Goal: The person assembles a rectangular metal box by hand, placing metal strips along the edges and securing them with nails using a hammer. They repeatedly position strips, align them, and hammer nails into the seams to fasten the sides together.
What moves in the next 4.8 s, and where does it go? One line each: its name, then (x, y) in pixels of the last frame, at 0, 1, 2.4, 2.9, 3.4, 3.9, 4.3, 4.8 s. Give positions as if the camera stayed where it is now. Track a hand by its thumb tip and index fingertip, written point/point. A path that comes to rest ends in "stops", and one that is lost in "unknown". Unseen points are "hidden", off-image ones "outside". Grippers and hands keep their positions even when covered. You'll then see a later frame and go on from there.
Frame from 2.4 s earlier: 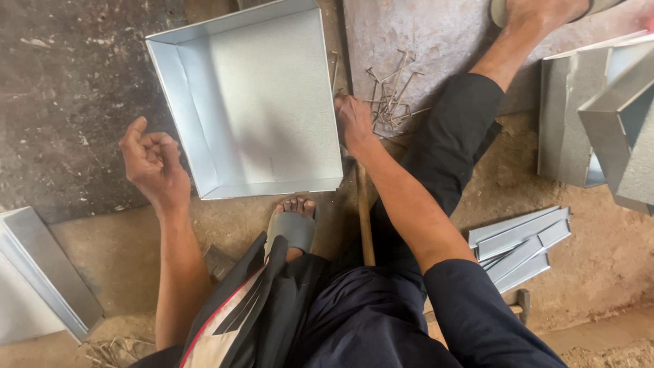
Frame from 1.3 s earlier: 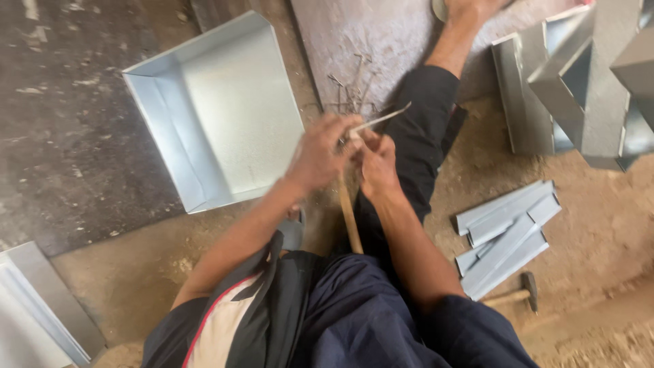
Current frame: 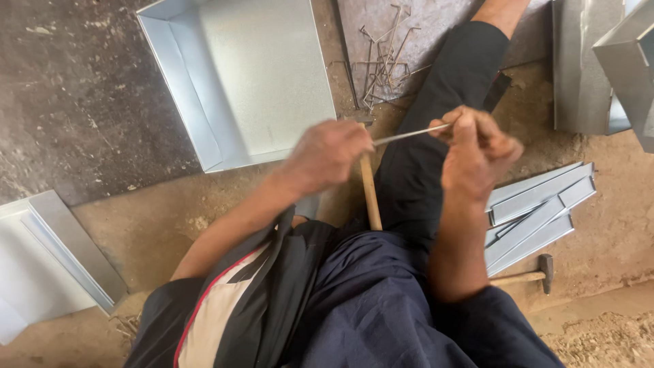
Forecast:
open sheet-metal box: (240, 80) (244, 96) (236, 68) (236, 68) (240, 70) (245, 73) (246, 76) (248, 79)
thin wire rod: (411, 134) (352, 149) (347, 109) (325, 71) outside outside outside hidden
left hand: (364, 152)/(366, 154) (334, 76)/(331, 76) (332, 60)/(335, 63) (316, 76)/(324, 67) (317, 57)/(285, 1) (321, 59)/(295, 8) (322, 61)/(296, 10) (318, 67)/(294, 11)
right hand: (468, 114)/(456, 121) (395, 137)/(385, 135) (352, 108)/(343, 113) (341, 72)/(340, 65) outside outside outside outside

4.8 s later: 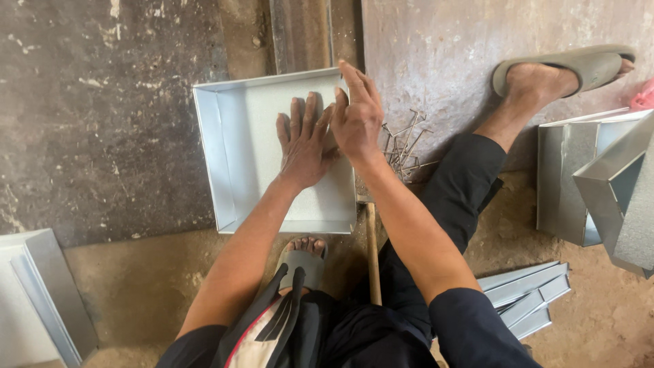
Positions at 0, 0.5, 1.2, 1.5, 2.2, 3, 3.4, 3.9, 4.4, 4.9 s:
folded sheet-metal strip: (519, 310) (519, 310) (517, 336) (519, 345) outside (373, 167) (358, 164) (354, 162) (358, 148) (353, 155)
left hand: (342, 152)/(330, 105) (351, 147)/(335, 102) (286, 151)/(278, 130) (277, 157)/(276, 145) (446, 274)/(449, 265) (356, 84)/(361, 73) (365, 101)/(356, 68) (362, 99)/(354, 67) (359, 89)/(351, 56) (323, 114)/(313, 88)
right hand: (339, 86)/(339, 67) (490, 238)/(525, 239) (498, 323)/(504, 346) (524, 340)/(518, 352) (440, 223)/(445, 202) (359, 205)/(387, 169) (347, 198)/(372, 160) (346, 198)/(370, 162) (338, 188)/(357, 181) (331, 167)/(335, 145)

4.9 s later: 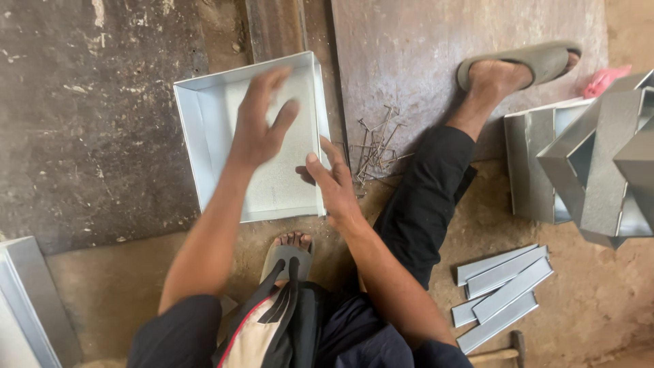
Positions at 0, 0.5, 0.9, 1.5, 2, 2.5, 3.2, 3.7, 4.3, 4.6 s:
open sheet-metal box: (252, 138) (249, 139) (252, 153) (254, 164) (255, 167) (251, 161) (256, 161) (257, 169) (258, 142) (257, 144)
folded sheet-metal strip: (322, 128) (318, 122) (320, 155) (321, 165) (319, 167) (321, 161) (326, 168) (324, 169) (321, 138) (323, 152)
wooden-handled hammer: (361, 258) (361, 258) (361, 258) (361, 258) (361, 258) (361, 258) (361, 258) (361, 258) (359, 237) (373, 225)
left hand: (298, 105)/(287, 81) (334, 204)/(311, 162) (332, 188)/(310, 176) (331, 188)/(311, 177) (333, 190)/(309, 177) (338, 197)/(312, 152) (328, 200)/(328, 194) (337, 199)/(326, 197) (330, 181)/(323, 188) (325, 182)/(324, 190)
right hand: (309, 155)/(313, 138) (330, 144)/(321, 134) (330, 216)/(331, 209) (330, 219)/(331, 216) (330, 215)/(343, 205) (331, 213)/(336, 207) (337, 220)/(340, 207) (334, 223)/(340, 210) (342, 232)/(358, 205) (361, 224)/(357, 206)

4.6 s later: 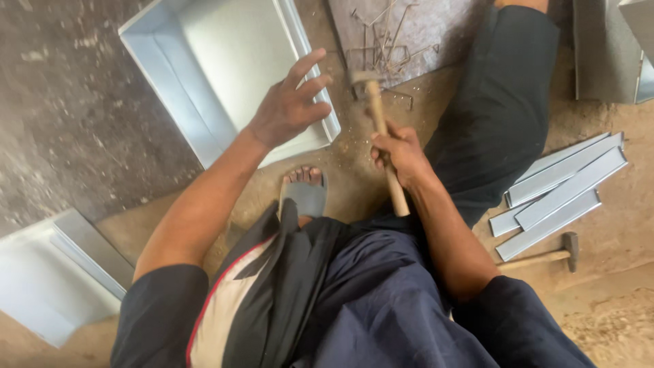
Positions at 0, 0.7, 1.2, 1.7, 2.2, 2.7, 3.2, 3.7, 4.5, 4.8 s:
open sheet-metal box: (230, 72) (238, 69) (240, 72) (241, 74) (238, 78) (233, 77) (229, 55) (225, 62) (230, 75) (230, 80)
folded sheet-metal strip: (309, 63) (309, 53) (310, 58) (310, 73) (305, 76) (302, 67) (301, 36) (302, 47) (312, 59) (314, 67)
wooden-handled hammer: (383, 141) (377, 121) (366, 113) (369, 128) (369, 128) (369, 125) (382, 112) (363, 96) (400, 163) (392, 168)
left hand: (318, 101)/(317, 111) (323, 114)/(326, 118) outside outside outside outside (284, 3)/outside (313, 74)/(299, 25) (317, 74)/(297, 53) (336, 109)/(315, 133)
right hand: (373, 141)/(368, 121) (364, 122)/(360, 97) (354, 114)/(357, 88) outside outside (346, 101)/(355, 73) (375, 122)/(381, 91) (360, 113)/(360, 84) (392, 169)/(397, 140) (385, 175)/(389, 150)

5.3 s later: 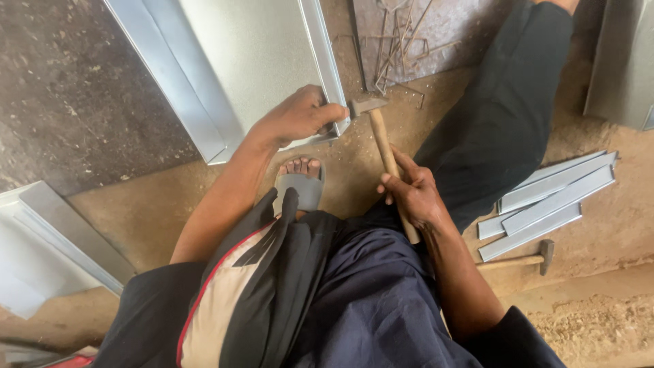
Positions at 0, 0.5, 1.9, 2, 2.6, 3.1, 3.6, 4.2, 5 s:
open sheet-metal box: (235, 63) (237, 70) (227, 83) (227, 83) (229, 83) (232, 69) (244, 51) (240, 55) (238, 47)
folded sheet-metal strip: (326, 59) (330, 64) (324, 68) (324, 68) (324, 68) (330, 56) (326, 40) (322, 44) (320, 33)
wooden-handled hammer: (390, 169) (433, 151) (462, 127) (457, 130) (454, 104) (412, 142) (388, 147) (375, 79) (388, 95)
left hand: (344, 113)/(335, 127) (352, 112)/(325, 134) (351, 114)/(345, 120) (350, 115)/(343, 121) (350, 114)/(338, 133) (354, 123)/(343, 130) (349, 130)/(344, 132) (349, 128)/(325, 59) (345, 129)/(329, 40)
right hand: (384, 176)/(388, 146) (437, 168)/(453, 170) (433, 142)/(432, 125) (436, 152)/(425, 137) (427, 137)/(435, 131) (411, 159)/(409, 160) (388, 127)/(385, 154) (344, 95)/(344, 82) (362, 104)/(360, 95)

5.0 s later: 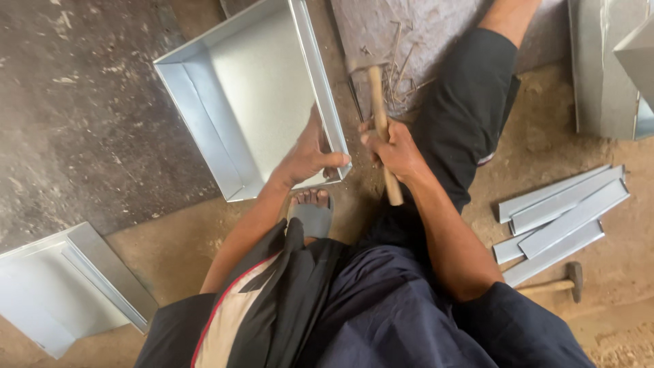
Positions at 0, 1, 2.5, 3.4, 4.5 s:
open sheet-metal box: (253, 100) (252, 93) (242, 100) (250, 114) (259, 107)
folded sheet-metal strip: (320, 84) (309, 71) (314, 85) (323, 98) (327, 94)
wooden-handled hammer: (381, 128) (377, 194) (390, 215) (459, 151) (394, 69)
dark iron block with handle: hidden hidden (290, 133) (296, 146) (268, 63)
left hand: (346, 160)/(327, 88) (229, 227)/(220, 229) (314, 135)/(296, 87) (320, 137)/(318, 108) (287, 54)/(290, 11)
right hand: (361, 138)/(359, 131) (354, 182)/(368, 147) (332, 151)/(339, 121) (411, 172)/(411, 188) (388, 87)/(376, 111)

